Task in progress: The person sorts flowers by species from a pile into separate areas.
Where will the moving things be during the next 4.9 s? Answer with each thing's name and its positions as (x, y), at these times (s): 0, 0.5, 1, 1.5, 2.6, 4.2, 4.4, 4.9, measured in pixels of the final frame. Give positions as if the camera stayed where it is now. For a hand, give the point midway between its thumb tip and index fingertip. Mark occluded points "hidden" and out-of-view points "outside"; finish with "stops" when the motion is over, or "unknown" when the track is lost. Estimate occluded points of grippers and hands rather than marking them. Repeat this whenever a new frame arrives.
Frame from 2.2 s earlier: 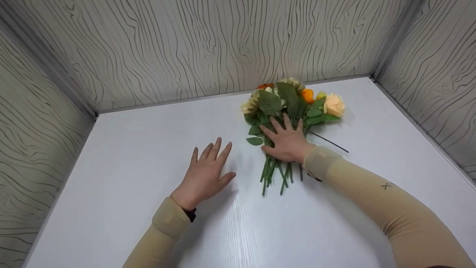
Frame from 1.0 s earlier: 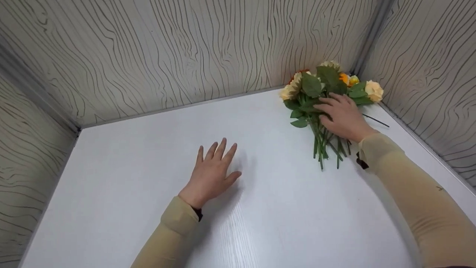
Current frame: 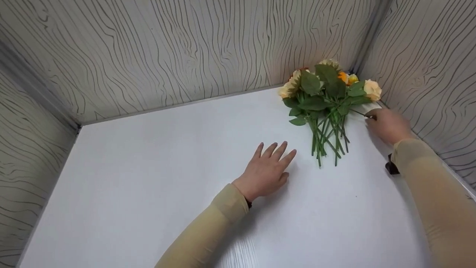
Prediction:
cream sunflower: (332, 103) (317, 94) (226, 103) (223, 112) (225, 113) (112, 152) stops
left hand: (297, 168) (271, 152) (242, 129) (238, 134) (239, 135) (126, 158) (153, 146) (266, 161)
right hand: (370, 126) (358, 121) (256, 150) (242, 166) (241, 167) (253, 150) (276, 134) (339, 119)

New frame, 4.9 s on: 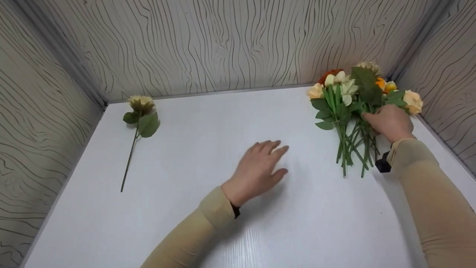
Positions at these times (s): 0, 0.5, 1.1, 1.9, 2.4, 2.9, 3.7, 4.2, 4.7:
peach rose: (388, 110) (388, 108) (291, 100) (259, 115) (265, 112) (253, 112) (205, 127) stops
left hand: (289, 163) (298, 163) (273, 130) (264, 126) (271, 134) (258, 134) (210, 140) (217, 126) (301, 165)
right hand: (372, 129) (372, 118) (294, 139) (267, 164) (269, 163) (270, 157) (274, 153) (295, 141) (383, 119)

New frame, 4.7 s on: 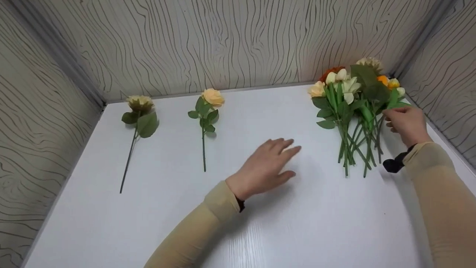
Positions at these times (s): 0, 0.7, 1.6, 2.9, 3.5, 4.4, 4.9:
white tulip: (384, 116) (395, 102) (287, 106) (281, 114) (271, 120) stops
left hand: (302, 165) (309, 162) (290, 157) (267, 134) (262, 132) (313, 176) (318, 183)
right hand: (385, 118) (396, 107) (290, 124) (287, 125) (278, 128) (378, 112) (378, 131)

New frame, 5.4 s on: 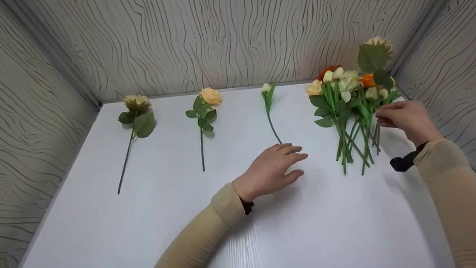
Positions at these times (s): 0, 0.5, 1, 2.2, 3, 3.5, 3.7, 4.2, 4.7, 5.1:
cream sunflower: (377, 91) (281, 105) (258, 112) (255, 107) (125, 115) (121, 139) stops
left hand: (309, 170) (274, 130) (267, 129) (263, 129) (135, 130) (128, 153) (131, 154) (152, 126) (274, 147) (327, 181)
right hand: (379, 117) (290, 136) (266, 156) (261, 164) (264, 156) (264, 155) (264, 155) (277, 147) (363, 112) (384, 124)

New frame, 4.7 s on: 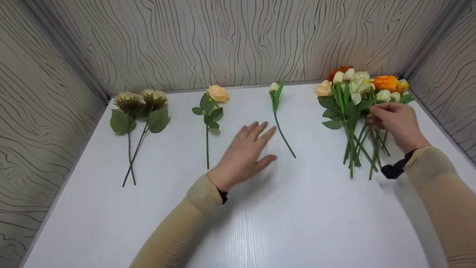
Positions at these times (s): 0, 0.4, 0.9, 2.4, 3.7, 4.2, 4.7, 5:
yellow tulip: (394, 115) (394, 115) (393, 116) (266, 117) (272, 117) (270, 115) stops
left hand: (280, 148) (333, 184) (329, 183) (270, 122) (278, 127) stops
right hand: (374, 115) (395, 128) (392, 133) (279, 152) (277, 155) (275, 157) (277, 152) (279, 148)

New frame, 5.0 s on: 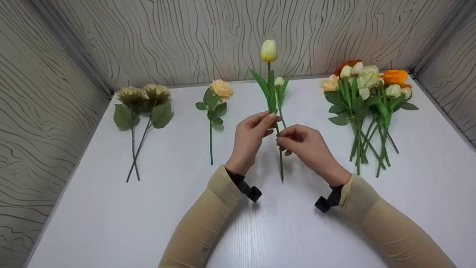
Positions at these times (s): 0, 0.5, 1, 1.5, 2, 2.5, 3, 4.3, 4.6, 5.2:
white tulip: (386, 127) (386, 127) (386, 127) (386, 127) (386, 127) (386, 129) (403, 120) (300, 100) (298, 103) (296, 104)
left hand: (282, 121) (277, 121) (288, 137) (286, 139) (331, 171) unknown
right hand: (283, 145) (284, 135) (287, 128) (293, 125) (378, 129) (387, 147) (398, 134) (302, 115) stops

